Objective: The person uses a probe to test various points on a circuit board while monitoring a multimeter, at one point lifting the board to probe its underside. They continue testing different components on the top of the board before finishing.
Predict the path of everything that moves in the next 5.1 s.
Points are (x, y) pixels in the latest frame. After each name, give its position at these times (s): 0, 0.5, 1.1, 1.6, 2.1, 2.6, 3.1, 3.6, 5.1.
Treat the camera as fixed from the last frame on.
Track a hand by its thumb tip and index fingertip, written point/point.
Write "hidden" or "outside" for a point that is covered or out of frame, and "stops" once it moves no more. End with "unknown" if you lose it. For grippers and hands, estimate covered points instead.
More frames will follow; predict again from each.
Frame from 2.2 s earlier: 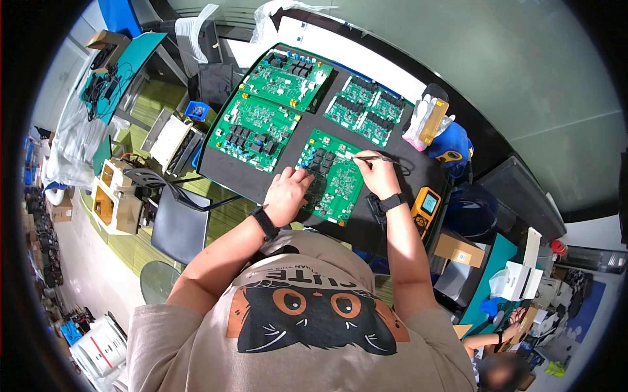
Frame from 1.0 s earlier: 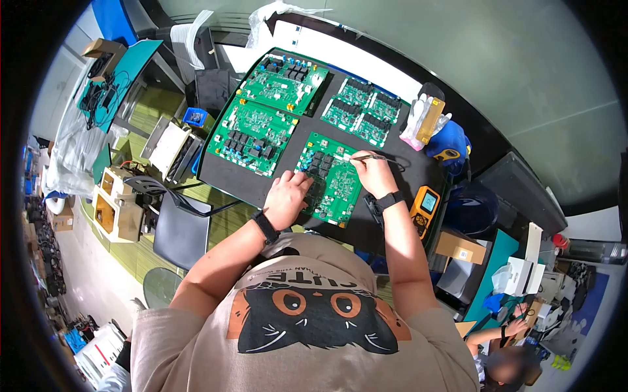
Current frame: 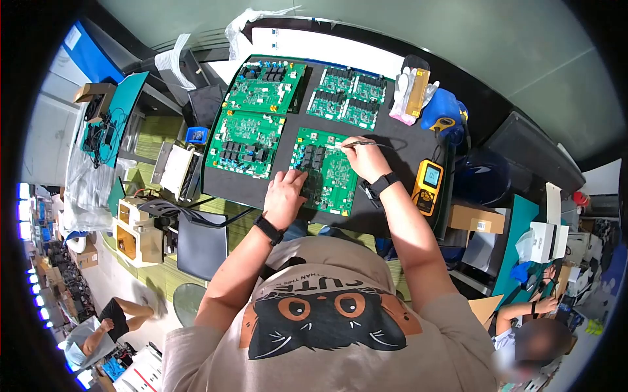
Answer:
thin metal probe tool: (359, 143) (374, 158) (375, 173) (373, 176) (372, 175) (373, 179) (373, 174) (372, 173) (364, 160)
right hand: (343, 148)/(343, 146) (356, 164)/(356, 161) (357, 177)/(358, 174) (355, 178)/(356, 175) (353, 177)/(354, 175) (356, 179)/(357, 175) (357, 177)/(357, 172) (356, 176)/(355, 174) (348, 163)/(350, 162)

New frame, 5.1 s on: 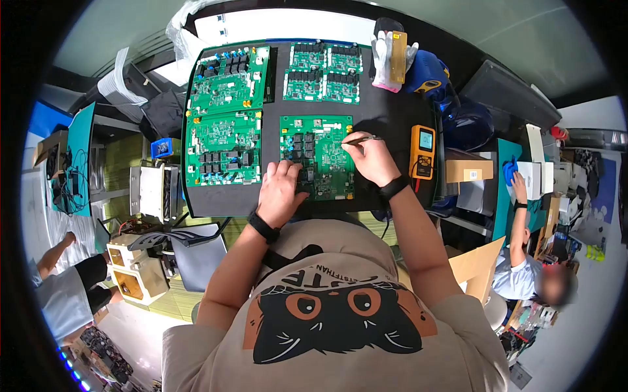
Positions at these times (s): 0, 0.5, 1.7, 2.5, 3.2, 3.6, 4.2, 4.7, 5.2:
thin metal probe tool: (361, 140) (353, 147) (349, 146) (352, 150) (352, 170) (351, 181) (349, 181) (347, 180) (344, 185)
right hand: (345, 146)/(346, 144) (337, 153)/(337, 149) (333, 152)/(333, 151) (334, 155)/(335, 153) (333, 173)/(334, 170) (332, 186)/(333, 180) (330, 188)/(328, 183) stops

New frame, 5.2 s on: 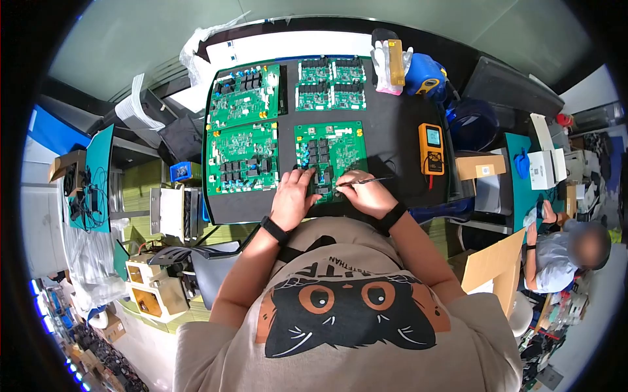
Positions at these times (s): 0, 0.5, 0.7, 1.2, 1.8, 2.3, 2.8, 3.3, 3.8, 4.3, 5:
right hand: (341, 187)/(340, 185) (341, 187)/(340, 185) (341, 187)/(339, 184) (341, 187)/(340, 183) (341, 187)/(341, 184) (340, 187)/(339, 185) (341, 187)/(340, 184) (350, 188)/(350, 185) (351, 189)/(350, 184) stops

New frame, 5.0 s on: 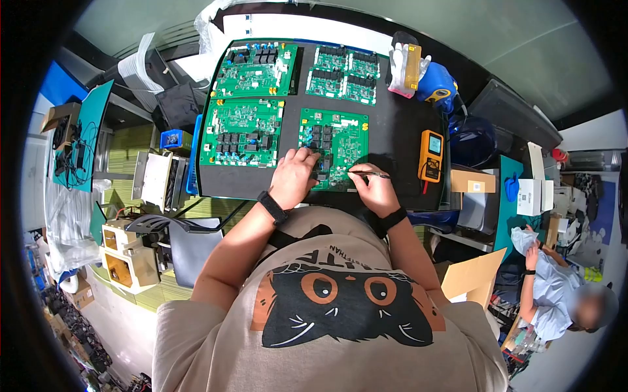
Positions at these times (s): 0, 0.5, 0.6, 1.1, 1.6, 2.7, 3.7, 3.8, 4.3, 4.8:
thin metal probe tool: (369, 172) (369, 172) (369, 172) (379, 175) (397, 179) (397, 173) (391, 169) stops
left hand: (312, 184)/(318, 154) (312, 183)/(318, 154) (311, 183)/(318, 154) (323, 184)/(322, 157) (349, 178)/(343, 159) (319, 189)/(326, 162) stops
right hand: (352, 174)/(353, 172) (351, 175)/(353, 171) (352, 174)/(353, 171) (362, 174)/(363, 171) (381, 174)/(383, 170) (383, 169)/(382, 167) (375, 169)/(374, 166) stops

